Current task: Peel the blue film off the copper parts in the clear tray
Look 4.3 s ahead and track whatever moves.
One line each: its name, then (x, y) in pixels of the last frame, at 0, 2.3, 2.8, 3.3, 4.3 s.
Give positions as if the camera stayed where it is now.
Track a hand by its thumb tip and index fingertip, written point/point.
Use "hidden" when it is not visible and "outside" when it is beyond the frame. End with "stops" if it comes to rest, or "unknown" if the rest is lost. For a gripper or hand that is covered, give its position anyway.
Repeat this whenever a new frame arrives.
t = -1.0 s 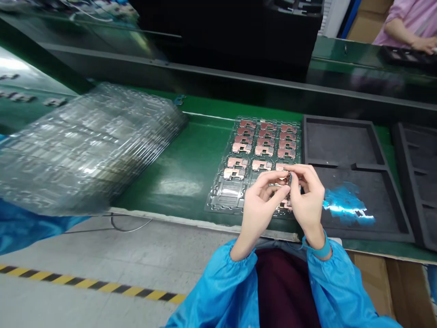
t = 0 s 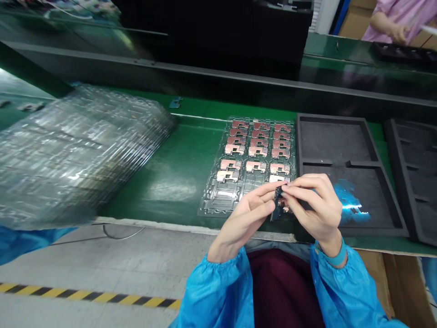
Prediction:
copper plate part: (278, 200) (264, 197) (272, 197) (283, 199) (274, 201)
blue film piece: (277, 206) (351, 212) hidden hidden hidden
left hand: (280, 201)/(289, 184) (261, 185)/(274, 175) (263, 188)/(278, 178) (276, 187)/(286, 181) (271, 200)/(272, 166)
right hand: (286, 191)/(279, 190) (356, 208)/(362, 200) (344, 196)/(346, 184) (291, 209)/(290, 206) (292, 218)/(284, 210)

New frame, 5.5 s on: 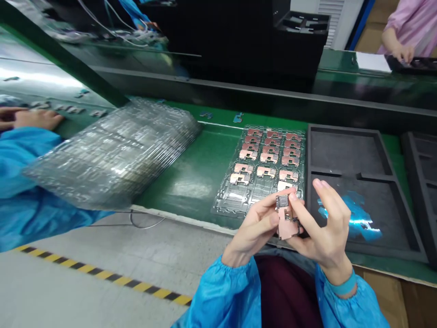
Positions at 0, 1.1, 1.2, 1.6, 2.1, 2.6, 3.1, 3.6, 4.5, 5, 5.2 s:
copper plate part: (287, 215) (237, 191) stops
copper plate part: (238, 118) (238, 118) (238, 118) (238, 118) (252, 114) (284, 118) (323, 198) (323, 213) (330, 220) (332, 218) (327, 215)
blue film piece: (238, 118) (238, 118) (238, 118) (238, 118) (261, 121) (281, 125) (309, 197) (306, 208) (306, 226) (305, 222) (302, 223)
left hand: (283, 214)/(295, 191) (237, 200)/(242, 192) (239, 206)/(244, 195) (238, 204)/(242, 190) (259, 121)/(250, 116) (281, 126)/(281, 129) (301, 202)/(303, 196) (297, 210)/(302, 210) (299, 214)/(305, 204) (298, 205)/(302, 202) (298, 204)/(297, 206)
right hand: (285, 220)/(288, 199) (316, 202)/(320, 181) (316, 202)/(320, 181) (318, 201)/(319, 182) (317, 202)/(316, 189) (320, 201)/(318, 186) (313, 196)/(307, 189) (309, 205)/(306, 207) (309, 219)/(305, 215) (307, 223)/(304, 223) (306, 231)/(304, 233)

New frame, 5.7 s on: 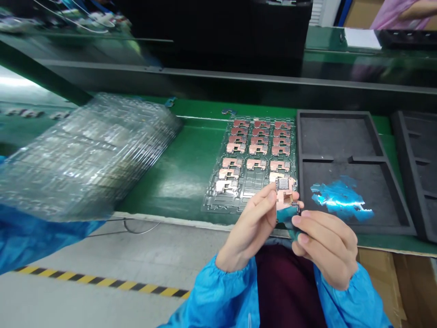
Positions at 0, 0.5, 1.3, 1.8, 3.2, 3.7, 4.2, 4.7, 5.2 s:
copper plate part: (285, 197) (284, 196) (276, 191) (283, 192) (291, 209) (286, 204) (284, 205) (285, 203) (283, 208)
blue film piece: (287, 216) (290, 225) (354, 196) hidden hidden hidden hidden hidden hidden
left hand: (284, 187)/(289, 195) (283, 186)/(284, 191) (271, 178)/(277, 179) (279, 182)/(284, 180) (287, 196)/(294, 177) (283, 196)/(298, 183) (277, 197)/(292, 182) (279, 196)/(294, 188) (279, 197)/(293, 187)
right hand: (298, 238)/(294, 247) (304, 243)/(301, 260) (350, 186)/(349, 182) (290, 212)/(285, 207) (302, 221)/(291, 229) (289, 217)/(279, 214) (296, 220)/(291, 219) (290, 219)/(275, 212) (285, 225)/(283, 200)

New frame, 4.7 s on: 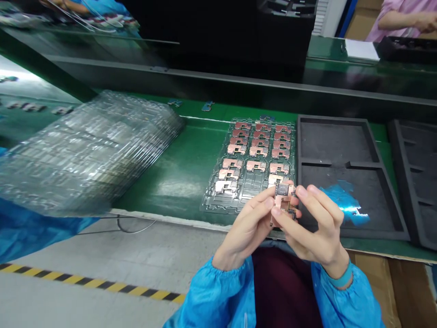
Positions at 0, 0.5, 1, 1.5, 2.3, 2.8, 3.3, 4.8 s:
copper plate part: (283, 205) (282, 210) (281, 207) (242, 182) (254, 179) (251, 177) stops
copper plate part: (267, 119) (267, 119) (267, 119) (267, 119) (267, 119) (267, 119) (287, 118) (249, 163)
copper part with blue film: (207, 107) (207, 107) (207, 107) (207, 107) (207, 107) (207, 107) (230, 101) (201, 156)
left hand: (278, 197)/(292, 190) (278, 198)/(291, 189) (278, 201)/(286, 189) (244, 178)/(241, 164) (251, 184)/(255, 181) (251, 137)/(254, 139) (246, 112)/(235, 107) (258, 172)/(268, 178)
right hand: (288, 221)/(274, 213) (283, 226)/(282, 202) (281, 224)/(290, 184) (306, 201)/(311, 176) (308, 199)/(307, 181) unknown

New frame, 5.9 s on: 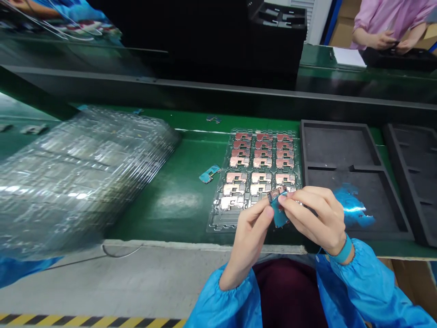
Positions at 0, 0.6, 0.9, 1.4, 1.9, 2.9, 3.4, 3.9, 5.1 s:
copper plate part: (278, 204) (278, 204) (277, 204) (275, 200) (274, 194) (286, 200) (288, 207) (300, 199) (236, 192)
blue film piece: (279, 214) (279, 214) (281, 216) (280, 214) (323, 207) hidden hidden hidden hidden
left hand: (273, 203)/(286, 197) (275, 200)/(283, 198) (274, 199)/(274, 210) (272, 193)/(280, 195) (269, 189)/(275, 187) (288, 192)/(285, 198) (303, 206)/(287, 206) (306, 214)/(296, 197) (238, 188)/(239, 186)
right hand: (289, 207)/(275, 202) (284, 215)/(281, 214) (287, 220)/(286, 221) (292, 237)/(292, 242) (330, 210)/(332, 210) (293, 202)/(295, 204) unknown

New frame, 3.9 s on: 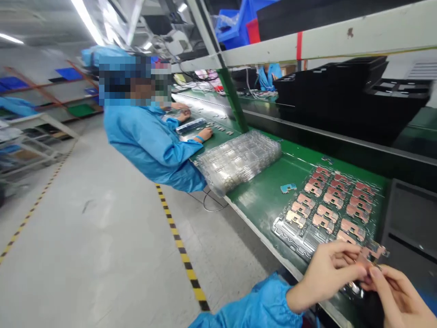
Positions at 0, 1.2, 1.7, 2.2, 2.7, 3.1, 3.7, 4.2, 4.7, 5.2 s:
copper plate part: (369, 259) (307, 212) (293, 230) (292, 228) stops
copper part with blue film: (327, 160) (327, 160) (327, 160) (327, 160) (327, 160) (349, 170) (373, 257) (357, 258) (347, 254) (354, 269)
left hand: (377, 278)/(364, 254) (310, 210)/(310, 209) (294, 225)/(293, 230) (293, 222)/(291, 224) (330, 182)/(331, 183) (349, 172)/(352, 167) (391, 275)/(376, 259) (359, 272)/(357, 258) (344, 255)/(345, 250) (347, 264)/(348, 262)
right hand: (365, 268)/(372, 266) (403, 283)/(396, 275) (402, 282)/(395, 276) (403, 285)/(395, 279) (400, 287)/(390, 283) (399, 289)/(386, 282) (380, 254)/(379, 253) (367, 248)/(362, 255) (355, 254)/(351, 246) (361, 282)/(354, 265)

